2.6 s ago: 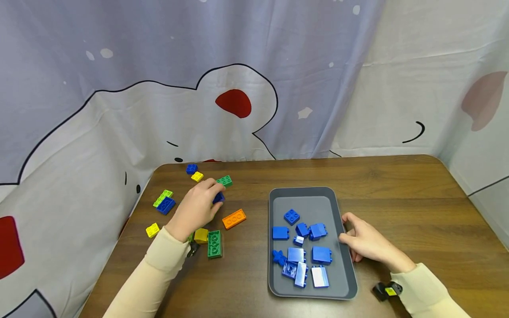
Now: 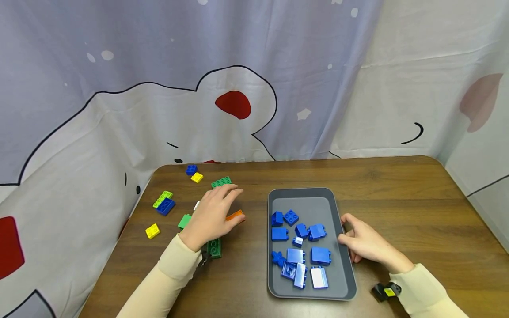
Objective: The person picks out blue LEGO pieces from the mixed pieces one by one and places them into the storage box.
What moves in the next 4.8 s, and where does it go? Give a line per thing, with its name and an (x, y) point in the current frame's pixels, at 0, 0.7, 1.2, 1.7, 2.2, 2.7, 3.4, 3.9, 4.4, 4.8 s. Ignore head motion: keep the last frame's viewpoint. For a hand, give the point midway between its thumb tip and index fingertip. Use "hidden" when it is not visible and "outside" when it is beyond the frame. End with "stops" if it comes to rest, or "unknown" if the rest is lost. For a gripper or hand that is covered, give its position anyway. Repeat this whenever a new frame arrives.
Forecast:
blue rectangular brick: (165, 207) (168, 206) (170, 205) (170, 206) (175, 205) (208, 207) (262, 227) (286, 237) (290, 241) (283, 246)
left hand: (241, 202) (198, 202) (175, 200) (170, 203) (176, 202) (210, 203) (263, 223) (286, 233) (289, 236) (293, 237)

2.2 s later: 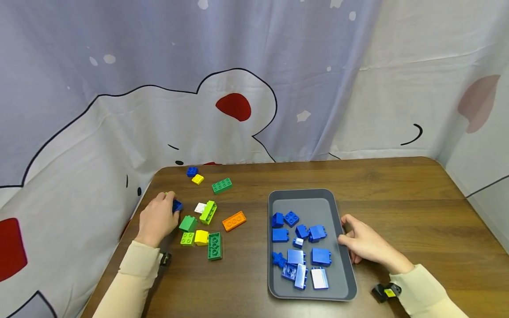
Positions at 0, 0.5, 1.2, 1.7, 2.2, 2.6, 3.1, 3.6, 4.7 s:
blue rectangular brick: (176, 207) (209, 208) (263, 228) (286, 238) (290, 242) (284, 247) stops
left hand: (177, 203) (210, 204) (263, 224) (286, 234) (290, 237) (293, 238) (265, 210) (234, 187) (195, 175)

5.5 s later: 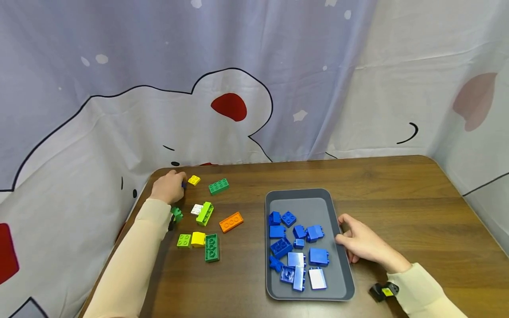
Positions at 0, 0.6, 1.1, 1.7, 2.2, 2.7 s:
blue flower-shaped brick: (184, 184) (206, 186) (239, 194) (281, 205) (303, 214) (304, 216)
left hand: (184, 184) (207, 184) (240, 192) (281, 203) (301, 210) unknown

